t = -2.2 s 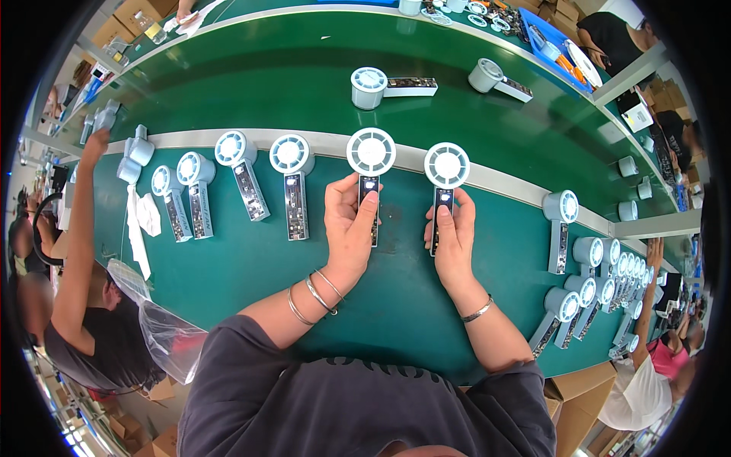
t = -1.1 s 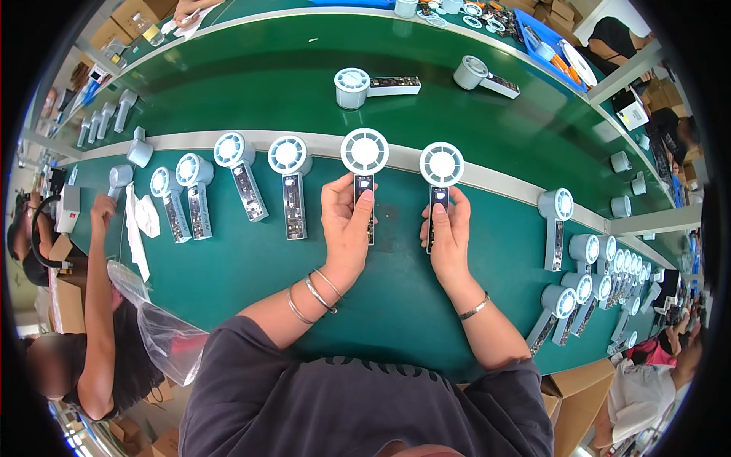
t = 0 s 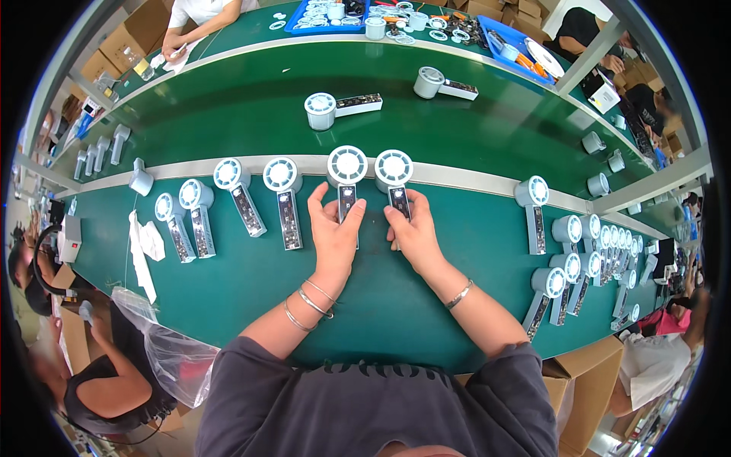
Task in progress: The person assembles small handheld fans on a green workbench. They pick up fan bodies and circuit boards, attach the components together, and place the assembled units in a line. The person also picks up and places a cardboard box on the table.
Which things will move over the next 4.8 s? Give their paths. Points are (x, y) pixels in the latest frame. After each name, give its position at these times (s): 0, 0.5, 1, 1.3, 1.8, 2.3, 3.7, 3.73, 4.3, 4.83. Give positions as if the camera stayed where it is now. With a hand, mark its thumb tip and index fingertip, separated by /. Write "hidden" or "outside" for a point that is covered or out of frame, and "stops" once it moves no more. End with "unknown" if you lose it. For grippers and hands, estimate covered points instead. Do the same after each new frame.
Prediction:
light blue handheld fan: (347, 186) (320, 203) stops
light blue handheld fan: (396, 189) (374, 194) stops
light blue handheld fan: (337, 109) (337, 109) (338, 106) (336, 110) (412, 131) (504, 248) (504, 235) stops
light blue handheld fan: (441, 86) (441, 86) (445, 87) (434, 88) (515, 93) (496, 141) (435, 191) stops
left hand: (357, 205)/(333, 187) (354, 239)/(326, 196) (329, 132)/(324, 104) (329, 128)/(324, 105) (385, 141)/(401, 119) (503, 234)/(511, 233) (393, 326)/(403, 313) (386, 321)/(395, 308) (194, 235)/(175, 220) (213, 225)/(188, 212)
right hand: (389, 207)/(399, 194) (401, 167)/(410, 172) (450, 94)/(453, 78) (445, 98)/(445, 87) (503, 115)/(511, 115) (497, 172)/(490, 167) (429, 210)/(438, 199) (433, 211)/(442, 200) (323, 232)/(322, 200) (232, 220)/(233, 208)

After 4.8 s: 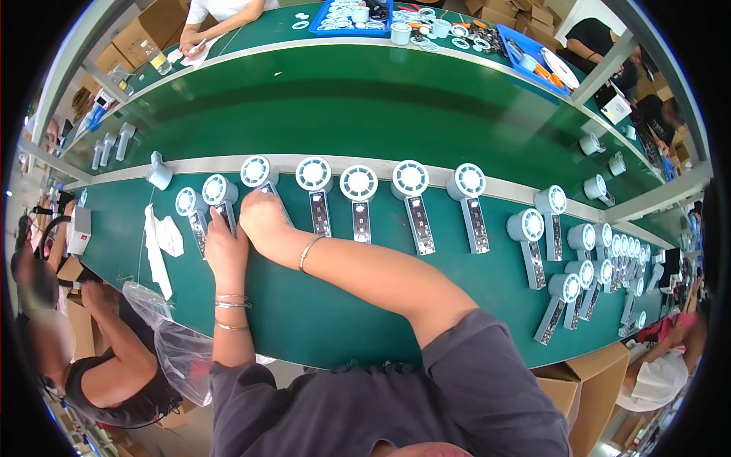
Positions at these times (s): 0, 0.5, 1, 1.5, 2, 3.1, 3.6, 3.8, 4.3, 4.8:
light blue handheld fan: (224, 205) (219, 208) (220, 213) (250, 305) (307, 353) (191, 404) (304, 334) hidden (189, 434) (299, 310)
light blue handheld fan: (264, 186) (266, 180) (263, 179) (331, 276) (482, 337) (618, 410) (489, 322) outside (604, 443) (528, 307)
left hand: (238, 223)/(211, 208) (231, 219)/(231, 219) (233, 227)/(230, 218) (246, 319)/(248, 298) (272, 353)/(282, 326) (237, 371)/(214, 352) (289, 334)/(285, 311) (204, 387)/(161, 366) (239, 347)/(198, 342) (305, 320)/(295, 301)
right hand: (258, 218)/(259, 205) (243, 218)/(247, 205) (262, 209)/(266, 167) (360, 303)/(347, 252) (479, 367)/(482, 346) (543, 415)/(573, 382) (482, 357)/(492, 343) (580, 452)/(608, 427) (542, 423)/(566, 380) (497, 347)/(504, 328)

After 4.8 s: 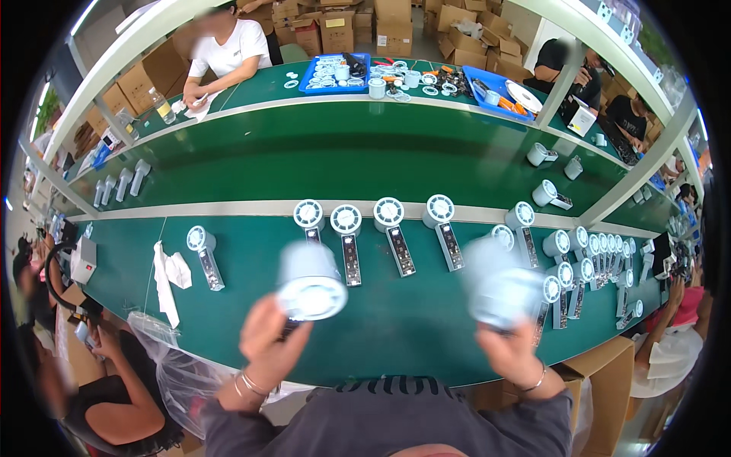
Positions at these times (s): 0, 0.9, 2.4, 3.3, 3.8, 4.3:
light blue handheld fan: (300, 306) (267, 238) (250, 240) (278, 125) (293, 127) (284, 134)
light blue handheld fan: (503, 303) (586, 256) (541, 211) (406, 111) (391, 123) (375, 129)
left hand: (305, 331)/(297, 311) (249, 292)/(216, 271) (249, 291)/(202, 264) (277, 144)/(275, 133) (295, 139)/(288, 136) (285, 186)/(275, 195)
right hand: (480, 343)/(486, 328) (531, 277)/(538, 242) (509, 282)/(508, 237) (417, 126)/(411, 143) (385, 135)/(393, 143) (352, 227)/(374, 224)

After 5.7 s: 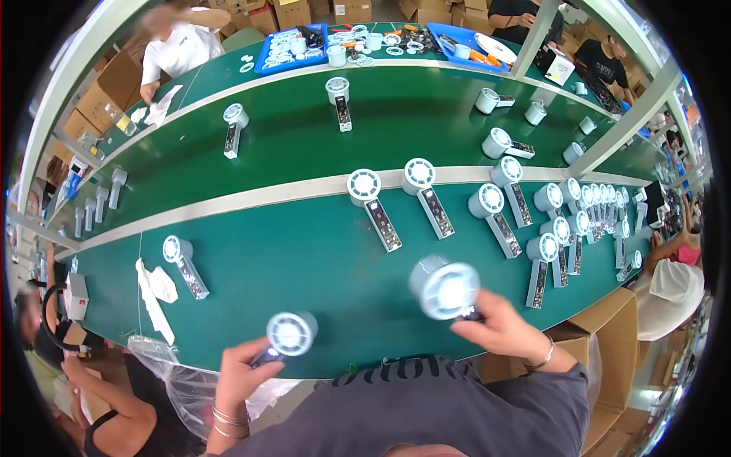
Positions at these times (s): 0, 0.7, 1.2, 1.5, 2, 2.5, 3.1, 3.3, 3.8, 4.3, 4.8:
light blue handheld fan: (278, 347) (154, 436) (116, 372) (152, 380) (184, 319) (308, 309) (173, 420) (167, 395) (176, 416) (246, 196) (243, 131)
light blue handheld fan: (460, 302) (618, 427) (656, 407) (623, 384) (587, 227) (467, 296) (617, 397) (606, 373) (612, 361) (478, 152) (382, 89)
left hand: (279, 366)/(275, 344) (196, 387)/(179, 350) (185, 385)/(141, 359) (198, 345)/(158, 313) (221, 327)/(184, 299) (300, 323)/(292, 299) (218, 314)/(204, 295) (208, 344)/(186, 321) (221, 384)/(178, 360) (262, 213)/(249, 176) (254, 147)/(249, 131)
right hand: (458, 330)/(456, 306) (591, 428)/(623, 377) (613, 401)/(642, 350) (607, 366)/(621, 290) (545, 278)/(541, 221) (466, 324)/(474, 306) (588, 349)/(596, 291) (541, 245)/(516, 214) (557, 312)/(534, 245) (487, 182)/(467, 144) (394, 110)/(395, 100)

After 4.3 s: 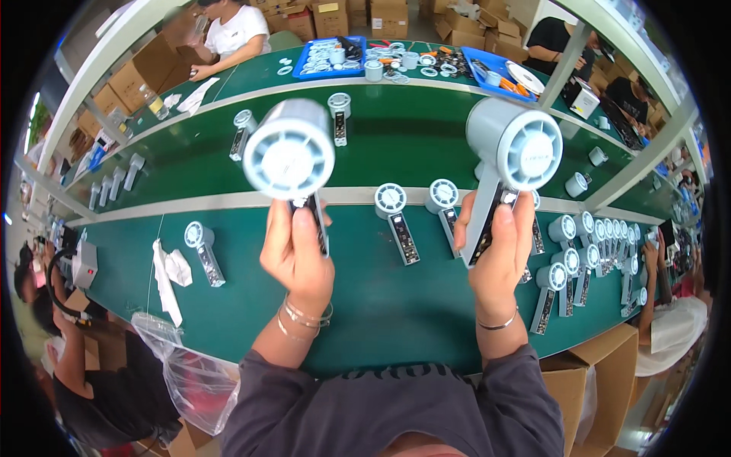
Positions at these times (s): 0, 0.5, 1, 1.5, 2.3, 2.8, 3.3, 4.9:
light blue handheld fan: (299, 189) (283, 130) (278, 119) (269, 127) stops
light blue handheld fan: (505, 177) (387, 105) (396, 102) (387, 113) stops
light blue handheld fan: (395, 217) (395, 217) (395, 217) (395, 217) (359, 264) (317, 339) (304, 355) (261, 239)
light blue handheld fan: (447, 210) (447, 210) (447, 210) (447, 210) (468, 268) (460, 330) (466, 335) (612, 246)
left hand: (301, 209)/(291, 174) (293, 148)/(289, 132) (283, 130)/(280, 136) (346, 191)/(330, 200) (363, 285)/(354, 269) (306, 354)/(312, 335) (295, 376)/(292, 346) (292, 252)/(248, 246)
right hand: (508, 206)/(494, 171) (429, 132)/(430, 122) (391, 118)/(399, 119) (424, 154)/(443, 155) (469, 291)/(475, 275) (463, 344)/(470, 331) (471, 359)/(471, 338) (580, 344)/(585, 273)

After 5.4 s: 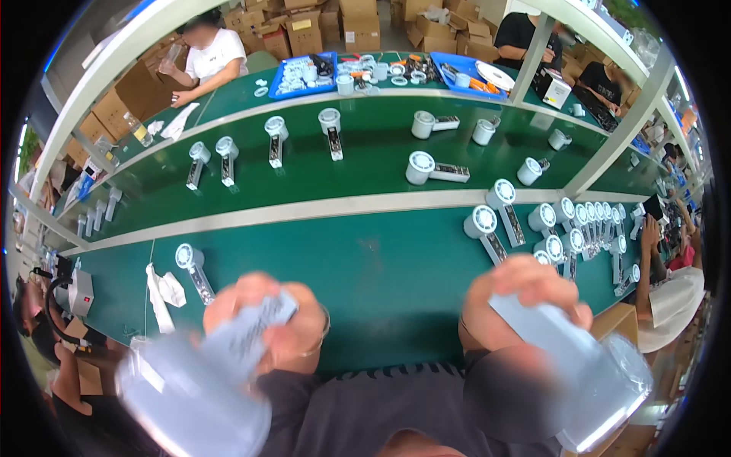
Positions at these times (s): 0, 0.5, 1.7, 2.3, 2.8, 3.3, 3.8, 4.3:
light blue handheld fan: (217, 366) (309, 236) (278, 159) (277, 148) (275, 145) (270, 148) stops
light blue handheld fan: (577, 360) (439, 234) (388, 142) (341, 129) (330, 134) stops
light blue handheld fan: (433, 169) (433, 169) (433, 169) (433, 169) (433, 169) (401, 164) (399, 296) (381, 287)
light blue handheld fan: (433, 123) (433, 123) (433, 123) (433, 123) (433, 123) (405, 120) (428, 219) (428, 217)
left hand: (281, 291)/(230, 278) (310, 264)/(300, 229) (284, 180)/(269, 159) (286, 155)/(276, 152) (288, 149)/(277, 147) (407, 180)/(398, 156) (396, 304)/(407, 262) (202, 270)/(198, 273)
right hand: (537, 317)/(543, 234) (437, 259)/(439, 246) (393, 162)/(384, 158) (334, 134)/(337, 144) (351, 124)/(353, 124) (423, 126)/(423, 124) (445, 229)/(458, 219) (382, 308)/(395, 291)

